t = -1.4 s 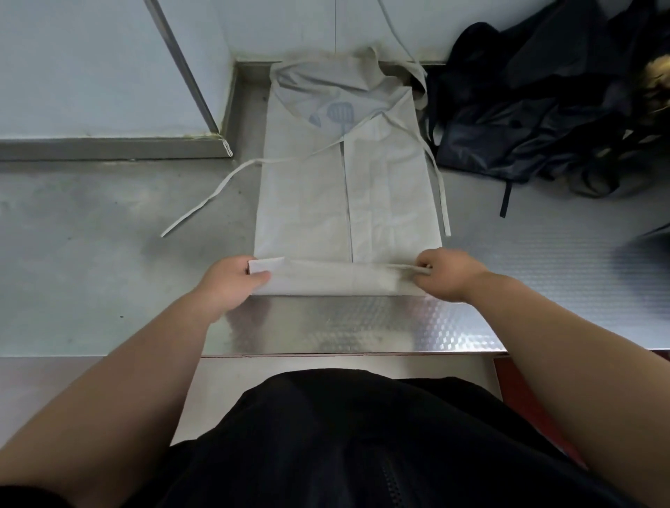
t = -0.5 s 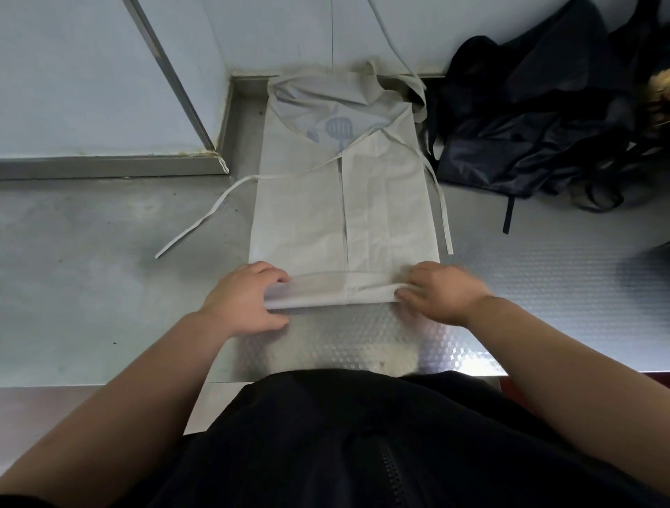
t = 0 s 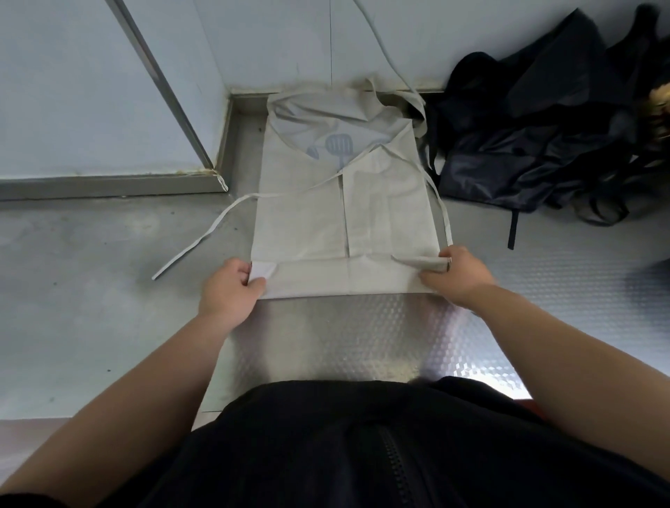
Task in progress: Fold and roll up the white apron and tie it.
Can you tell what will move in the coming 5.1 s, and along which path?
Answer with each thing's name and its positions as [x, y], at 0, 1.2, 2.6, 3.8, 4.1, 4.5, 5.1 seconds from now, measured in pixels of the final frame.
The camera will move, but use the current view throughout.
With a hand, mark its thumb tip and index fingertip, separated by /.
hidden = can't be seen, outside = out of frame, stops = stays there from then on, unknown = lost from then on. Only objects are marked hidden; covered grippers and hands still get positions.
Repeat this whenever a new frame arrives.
white apron: [348, 201] [342, 186] [337, 240] [333, 259] [336, 258] [336, 259] [333, 248]
left hand: [260, 277]/[254, 272] [278, 259]/[287, 251] [257, 311]/[250, 304] [280, 313]/[291, 280] [230, 297]/[225, 288] [260, 318]/[264, 308] [270, 311]/[272, 310]
right hand: [424, 269]/[436, 256] [388, 265]/[389, 240] [411, 296]/[430, 290] [401, 284]/[405, 290] [418, 286]/[428, 275] [389, 325]/[396, 305] [401, 312]/[409, 304]

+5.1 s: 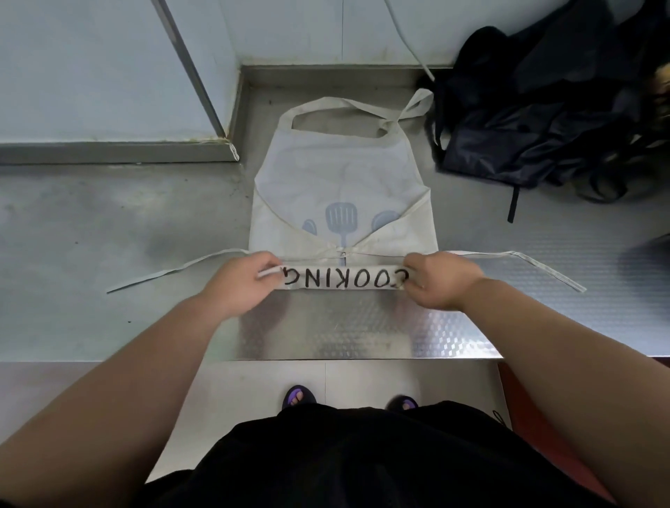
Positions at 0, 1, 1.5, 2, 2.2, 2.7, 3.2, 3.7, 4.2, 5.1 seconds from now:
white apron: [341, 215] [341, 207] [342, 231] [345, 231] [342, 231] [342, 234] [345, 232] [343, 232] [345, 231] [339, 222]
left hand: [281, 272]/[283, 272] [308, 286]/[289, 255] [283, 264]/[272, 266] [321, 269]/[332, 256] [339, 267]/[332, 256] [340, 276]/[332, 259] [339, 281]/[335, 264] [339, 282]/[335, 263] [340, 307]/[323, 258] [276, 246]/[297, 235]
right hand: [404, 276]/[411, 270] [383, 270]/[392, 244] [399, 264]/[413, 258] [431, 236]/[432, 254] [424, 239]/[430, 242] [421, 253]/[425, 249] [437, 231]/[434, 226] [432, 235]/[421, 217] [373, 306]/[382, 256] [394, 252]/[379, 230]

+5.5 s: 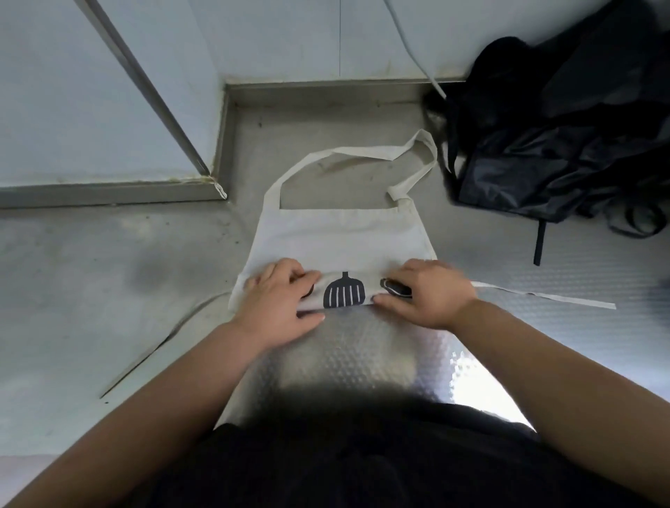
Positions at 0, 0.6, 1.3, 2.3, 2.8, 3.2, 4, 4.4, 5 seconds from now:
white apron: [343, 258] [344, 262] [339, 267] [341, 271] [338, 269] [344, 268] [375, 262] [360, 263] [349, 259]
left hand: [327, 316]/[319, 272] [301, 253]/[292, 257] [329, 310]/[313, 271] [283, 275]/[264, 248] [278, 260]/[252, 279] [296, 274]/[276, 243] [345, 273]/[316, 247] [334, 283]/[314, 257] [353, 266]/[330, 242]
right hand: [370, 295]/[392, 287] [384, 252]/[394, 249] [380, 284]/[389, 271] [374, 261]/[378, 247] [375, 264]/[361, 253] [374, 264]/[358, 250] [430, 232]/[453, 258] [407, 250]/[401, 237] [353, 260]/[353, 228]

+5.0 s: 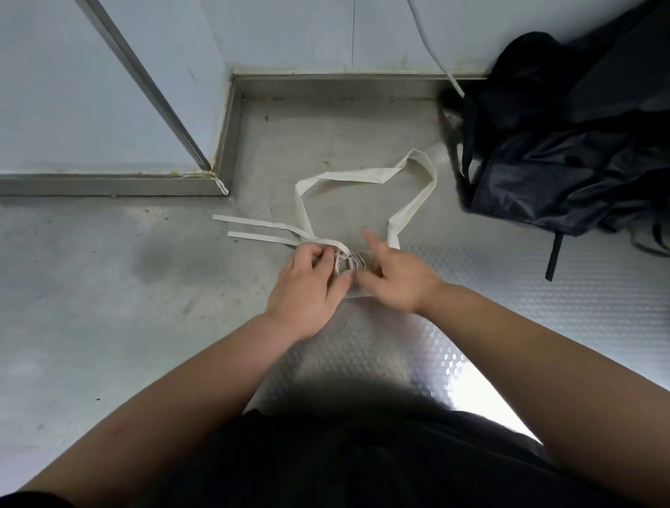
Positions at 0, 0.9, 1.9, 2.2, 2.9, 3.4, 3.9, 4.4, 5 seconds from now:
left hand: [353, 276]/[332, 248] [341, 249]/[348, 244] [342, 262]/[351, 255] [346, 271]/[355, 251] [340, 268]/[346, 250] [310, 265]/[319, 269] [292, 269]/[290, 280] [287, 267]/[272, 281] [306, 294]/[305, 269]
right hand: [354, 269]/[357, 234] [348, 259]/[348, 274] [351, 257]/[368, 279] [344, 261]/[343, 265] [345, 247]/[349, 256] [394, 246]/[398, 264] [401, 264]/[408, 286] [376, 277]/[375, 283] [380, 302]/[381, 285]

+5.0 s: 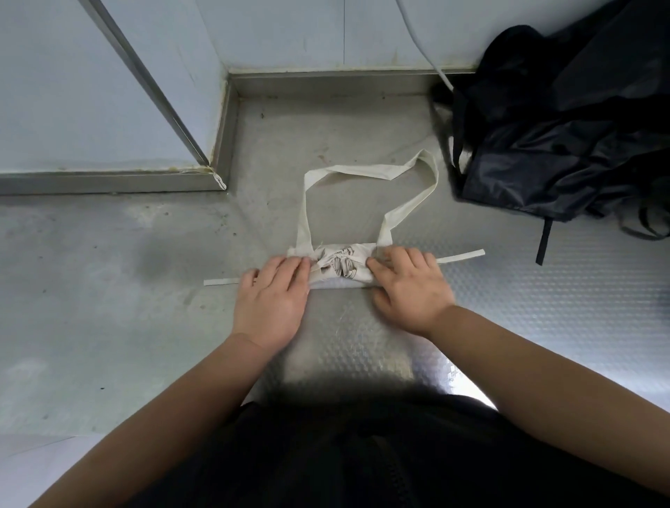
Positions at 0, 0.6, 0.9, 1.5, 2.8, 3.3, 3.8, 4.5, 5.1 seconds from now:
white apron: [341, 265] [343, 253] [346, 250] [341, 251] [345, 250] [341, 247] [348, 249] [351, 257] [343, 264]
left hand: [304, 283]/[303, 260] [304, 272]/[304, 260] [304, 242]/[297, 255] [328, 249]/[317, 236] [334, 248]/[335, 262] [333, 243]/[325, 243] [332, 254]/[348, 245] [329, 249]/[336, 232] [327, 235]/[333, 228]
right hand: [376, 289]/[377, 274] [370, 263]/[367, 242] [391, 274]/[371, 239] [365, 243]/[368, 247] [348, 236]/[373, 259] [349, 234]/[355, 252] [362, 239]/[346, 240] [350, 222]/[344, 229] [333, 237]/[323, 236]

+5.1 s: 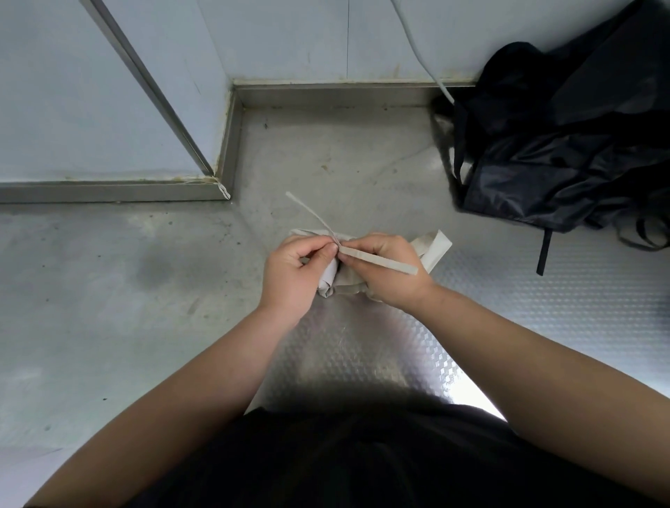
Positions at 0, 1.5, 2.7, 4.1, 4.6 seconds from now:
white apron: [348, 274] [339, 275] [337, 273] [329, 281] [339, 280]
left hand: [332, 246]/[339, 239] [330, 238]/[337, 245] [322, 241]/[327, 246] [321, 255]/[315, 246] [319, 253]/[320, 253]
right hand: [338, 248]/[329, 247] [344, 257]/[337, 260] [347, 235]/[352, 252] [328, 253]/[324, 249] [329, 253]/[326, 263]

